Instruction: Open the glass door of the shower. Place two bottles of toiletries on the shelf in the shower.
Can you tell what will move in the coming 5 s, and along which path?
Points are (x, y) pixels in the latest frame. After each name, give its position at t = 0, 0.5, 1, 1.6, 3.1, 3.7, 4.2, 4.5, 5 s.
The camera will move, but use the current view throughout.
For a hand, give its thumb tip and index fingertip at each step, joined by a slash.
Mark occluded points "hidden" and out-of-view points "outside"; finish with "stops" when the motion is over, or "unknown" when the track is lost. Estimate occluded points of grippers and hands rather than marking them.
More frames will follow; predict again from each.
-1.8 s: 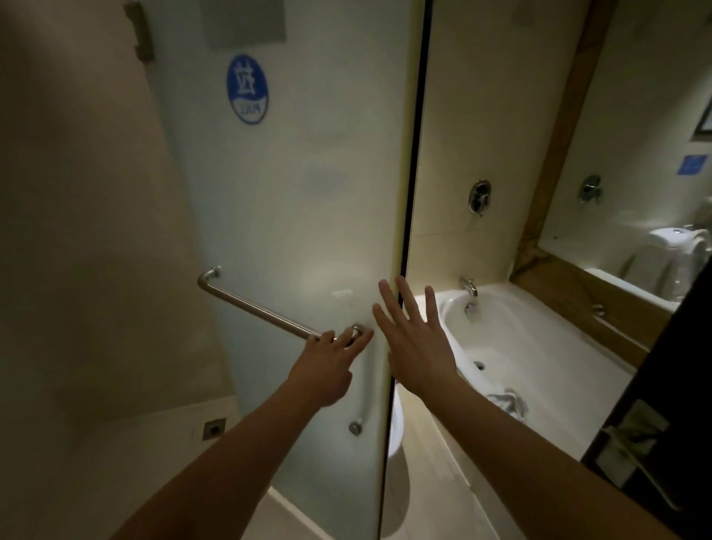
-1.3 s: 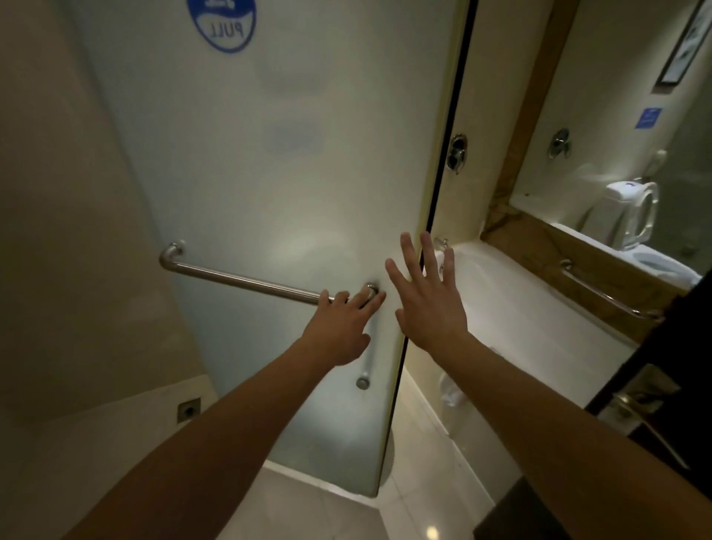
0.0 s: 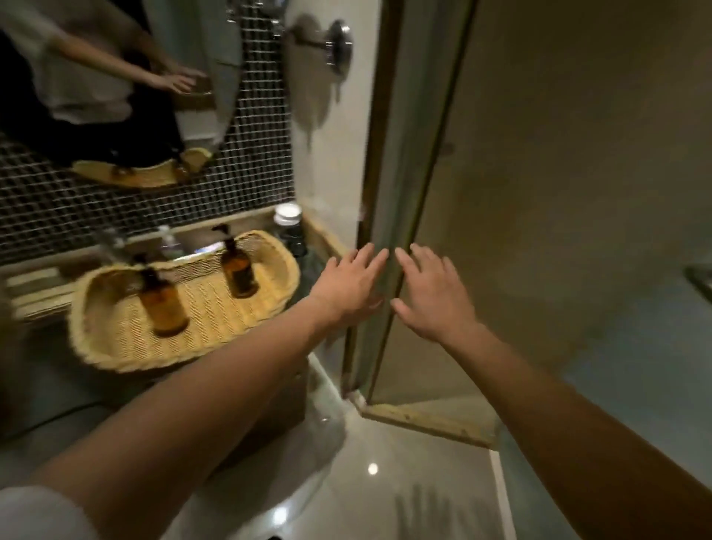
amber pump bottle with yellow label: (161, 302) (161, 302) (161, 302) (161, 314) (182, 315) (196, 244) (285, 222) (401, 216) (500, 187)
amber pump bottle with black label: (237, 268) (237, 268) (237, 268) (231, 274) (207, 293) (230, 232) (325, 220) (439, 222) (533, 201)
left hand: (384, 296)/(385, 245) (165, 258)/(154, 221) (136, 283)/(94, 254) (166, 309)/(142, 286) (186, 312)/(168, 292) (199, 242)/(177, 215) (305, 220)/(282, 185) (430, 221)/(412, 182) (528, 187)/(516, 155)
right hand: (392, 300)/(400, 246) (205, 265)/(201, 216) (211, 262)/(220, 216) (211, 278)/(221, 243) (187, 297)/(194, 268) (198, 232)/(211, 200) (304, 214)/(326, 188) (436, 218)/(460, 190) (532, 188)/(555, 170)

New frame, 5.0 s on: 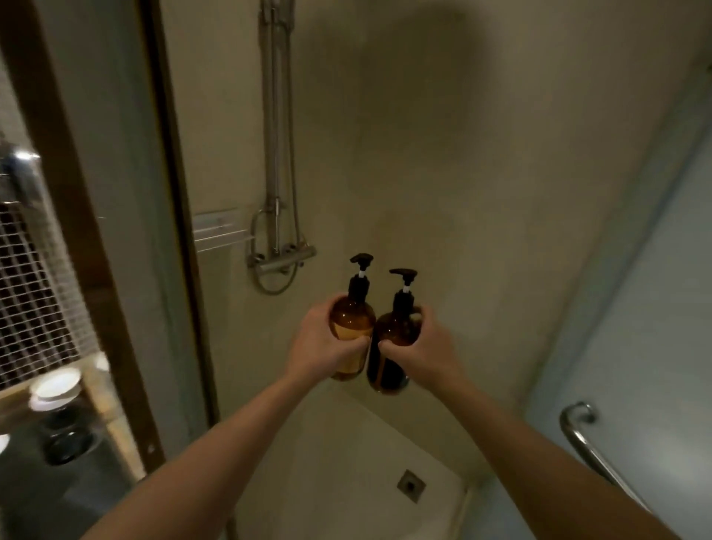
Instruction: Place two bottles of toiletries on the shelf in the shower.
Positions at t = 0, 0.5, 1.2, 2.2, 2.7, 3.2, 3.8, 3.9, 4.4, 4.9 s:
amber pump bottle with yellow label: (352, 325) (346, 255) (244, 185) (205, 204) stops
amber pump bottle with black label: (394, 340) (373, 270) (257, 196) (211, 209) (212, 215) stops
left hand: (372, 341)/(351, 295) (360, 262)/(340, 237) (253, 192)/(222, 172) (206, 202)/(170, 189) (204, 202)/(193, 198) (202, 205)/(182, 200) (197, 202)/(176, 195) (199, 198)/(189, 196) (199, 201)/(172, 187) (198, 200)/(183, 195)
right hand: (376, 344)/(402, 310) (361, 266)/(377, 245) (257, 193)/(262, 172) (221, 189)/(215, 170) (206, 173)/(193, 143) (186, 169)/(172, 160) (181, 165)/(168, 159) stops

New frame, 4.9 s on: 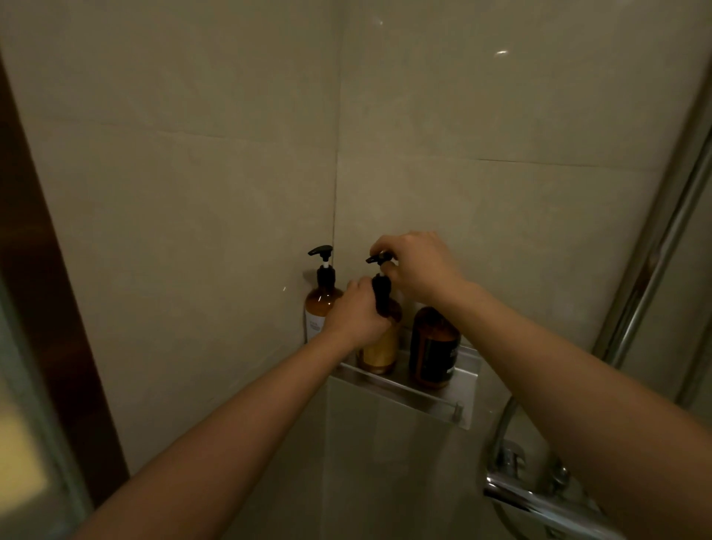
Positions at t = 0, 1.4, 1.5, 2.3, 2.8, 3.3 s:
amber pump bottle with yellow label: (379, 326) (361, 325) (362, 325) (364, 315) stops
amber pump bottle with black label: (435, 340) (435, 340) (435, 340) (434, 335) (426, 339) (414, 334)
left hand: (397, 313)/(386, 297) (382, 316)/(370, 298) (381, 316)/(368, 300) (445, 342)/(427, 311) (445, 344)/(420, 312) (436, 337)/(408, 307)
right hand: (383, 257)/(371, 244) (374, 258)/(358, 245) (374, 259)/(358, 244) (441, 272)/(435, 253) (426, 272)/(415, 257) (415, 272)/(408, 256)

